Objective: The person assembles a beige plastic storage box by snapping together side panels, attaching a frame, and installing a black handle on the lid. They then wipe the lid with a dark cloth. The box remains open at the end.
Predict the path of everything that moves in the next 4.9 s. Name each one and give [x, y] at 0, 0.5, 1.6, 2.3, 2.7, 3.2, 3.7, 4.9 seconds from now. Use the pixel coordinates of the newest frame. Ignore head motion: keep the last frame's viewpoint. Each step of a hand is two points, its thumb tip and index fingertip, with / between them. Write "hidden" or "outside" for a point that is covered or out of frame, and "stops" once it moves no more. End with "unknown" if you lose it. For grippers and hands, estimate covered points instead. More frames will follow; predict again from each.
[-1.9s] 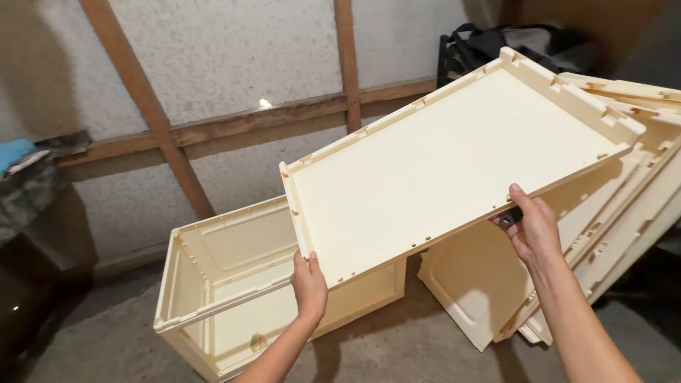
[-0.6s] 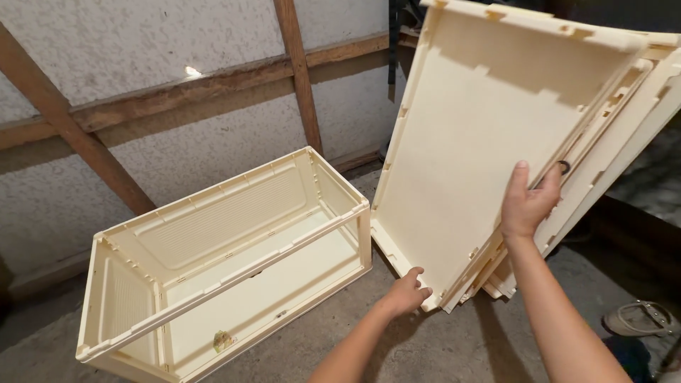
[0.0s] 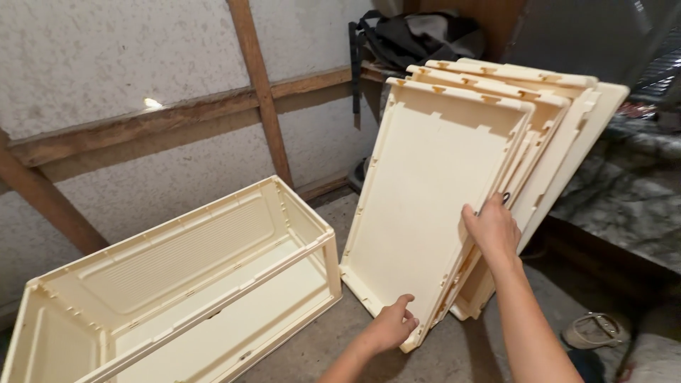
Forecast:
beige plastic lid panel: [431, 207] [418, 211] [415, 195] stops
open beige storage box: [186, 298] [186, 298] [186, 298] [202, 299] [206, 296] [205, 297] [208, 290] [193, 302]
beige rectangular plastic frame: [223, 332] [223, 332] [223, 332] [264, 320] [275, 320] [269, 323] [269, 322] [236, 334]
small black pry tool: [504, 199] [501, 208] [422, 177] [294, 250] [281, 252] [267, 261] outside [91, 335]
left hand: [417, 321]/[410, 297] [465, 306]/[440, 255] [382, 294]/[374, 292] [207, 305]/[206, 302] [194, 336]/[196, 339] [138, 314]/[148, 310] [66, 355]/[54, 351] outside/[27, 370]
right hand: [467, 209]/[492, 205] [474, 211]/[487, 207] [407, 190]/[399, 187] [285, 274]/[282, 269] [267, 275]/[270, 274] [252, 286]/[256, 281] outside [74, 373]/[74, 355]

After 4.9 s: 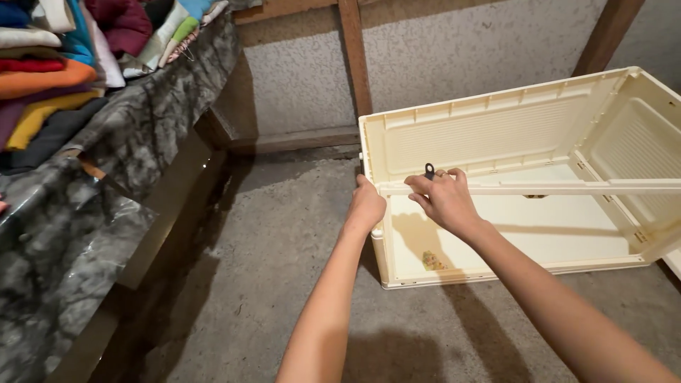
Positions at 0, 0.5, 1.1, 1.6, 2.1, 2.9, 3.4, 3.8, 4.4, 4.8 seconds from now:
open beige storage box: [516, 181] [526, 186] [498, 188] [464, 193] [499, 184] [510, 185] [524, 188] stops
beige rectangular plastic frame: [527, 229] [550, 234] [515, 229] [482, 245] [531, 223] [495, 223] [470, 245] [465, 248] [501, 211] [502, 213]
small black pry tool: [429, 172] outside hidden hidden hidden outside outside [586, 217] [614, 210] outside
left hand: [375, 197]/[363, 180] [427, 178]/[428, 155] [486, 214]/[483, 196] outside outside [536, 194]/[539, 167] [507, 262]/[509, 258] [485, 294]/[485, 282] [522, 229]/[515, 223] [570, 200]/[550, 199]
right hand: [412, 196]/[411, 183] [673, 146]/[674, 133] outside outside outside outside outside [577, 231]/[569, 217] [583, 225]/[579, 208] [651, 170]/[645, 148]

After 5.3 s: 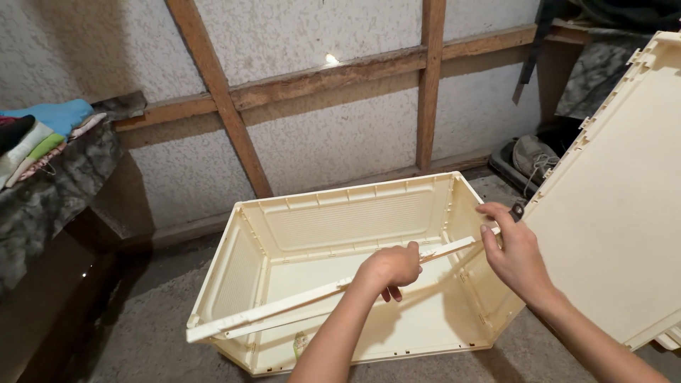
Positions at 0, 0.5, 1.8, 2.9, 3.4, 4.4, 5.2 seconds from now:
open beige storage box: [356, 271] [356, 278] [384, 272] stops
beige rectangular plastic frame: [356, 293] [346, 276] [520, 190] [639, 260] [611, 288] [599, 307] [585, 316]
small black pry tool: [515, 215] [523, 231] hidden outside outside [567, 314] [559, 318]
left hand: [409, 267]/[406, 256] [404, 217]/[402, 214] [403, 154]/[420, 147] [588, 218]/[650, 237] [547, 244]/[600, 251] [536, 253]/[589, 268] [540, 260]/[584, 270]
right hand: [484, 227]/[482, 206] [508, 247]/[504, 234] [639, 214]/[592, 219] outside outside [562, 293]/[554, 314] [548, 297]/[553, 318]

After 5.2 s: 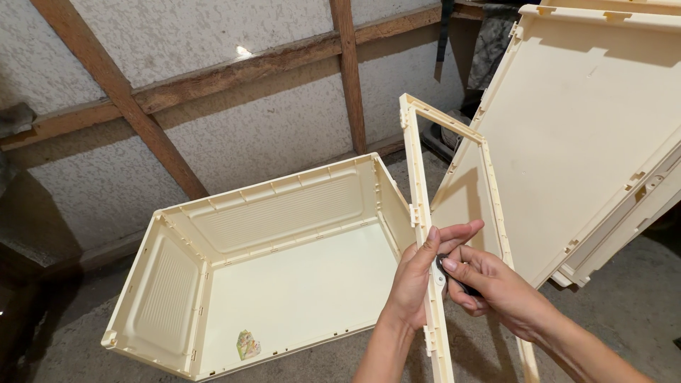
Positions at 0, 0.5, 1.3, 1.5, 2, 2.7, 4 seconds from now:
beige rectangular plastic frame: [470, 271] [447, 279] [467, 281] [473, 288] [548, 315] outside outside
small black pry tool: [458, 277] [456, 282] [512, 291] [526, 288] [592, 280] outside outside
left hand: [429, 226]/[470, 229] [431, 234]/[469, 238] [444, 247]/[486, 243] [464, 245]/[503, 238] [505, 257]/[542, 256] outside outside
right hand: [447, 259]/[454, 278] [447, 266]/[453, 282] [497, 271]/[493, 288] [505, 277]/[513, 302] [573, 295]/[562, 274] outside outside

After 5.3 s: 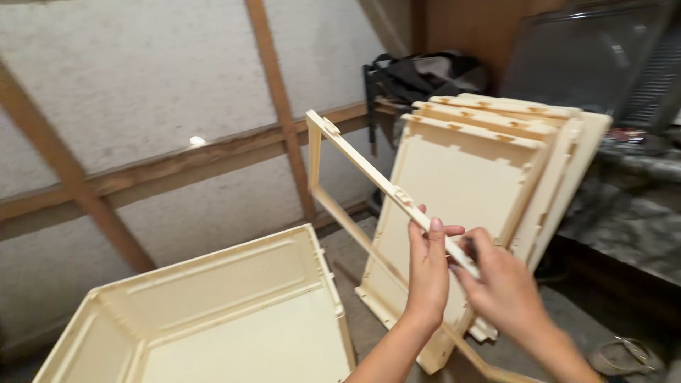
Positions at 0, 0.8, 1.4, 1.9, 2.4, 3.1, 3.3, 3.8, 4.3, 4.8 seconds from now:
beige rectangular plastic frame: [426, 266] [330, 284] [314, 289] [310, 287] [302, 288] stops
small black pry tool: [469, 251] [328, 301] [313, 302] [314, 302] [319, 288] [311, 305] [310, 303] [314, 302] [308, 302] [305, 302]
left hand: [431, 225]/[426, 211] [286, 271]/[313, 273] [278, 271]/[308, 269] [280, 268]/[312, 270] [278, 269]/[306, 269] [278, 273]/[311, 274] [280, 274]/[313, 271] [282, 274]/[315, 273] [267, 273]/[310, 274] [268, 273]/[310, 276]
right hand: [453, 265]/[465, 243] [323, 282]/[319, 299] [313, 282]/[310, 294] [310, 283]/[301, 294] [327, 279]/[313, 291] [309, 283]/[303, 297] [308, 288]/[304, 301] [314, 290]/[310, 307] [312, 290]/[308, 308] [310, 290]/[313, 310]

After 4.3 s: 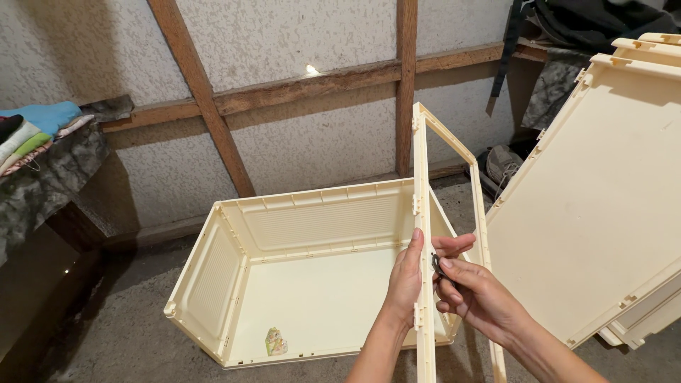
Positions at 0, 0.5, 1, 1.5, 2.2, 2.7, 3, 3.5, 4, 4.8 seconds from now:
beige rectangular plastic frame: [455, 261] [454, 261] [446, 263] [460, 279] [559, 316] outside outside outside outside outside
small black pry tool: [441, 269] [439, 269] [435, 268] [443, 274] [614, 324] outside outside outside outside outside
left hand: [412, 228]/[460, 242] [412, 229]/[460, 244] [409, 232]/[446, 253] [411, 240]/[446, 248] [511, 260]/[559, 263] outside outside outside outside outside
right hand: [447, 258]/[440, 275] [447, 257]/[449, 280] [441, 261]/[428, 258] [447, 265]/[464, 292] [597, 337]/[590, 332] outside outside outside outside outside

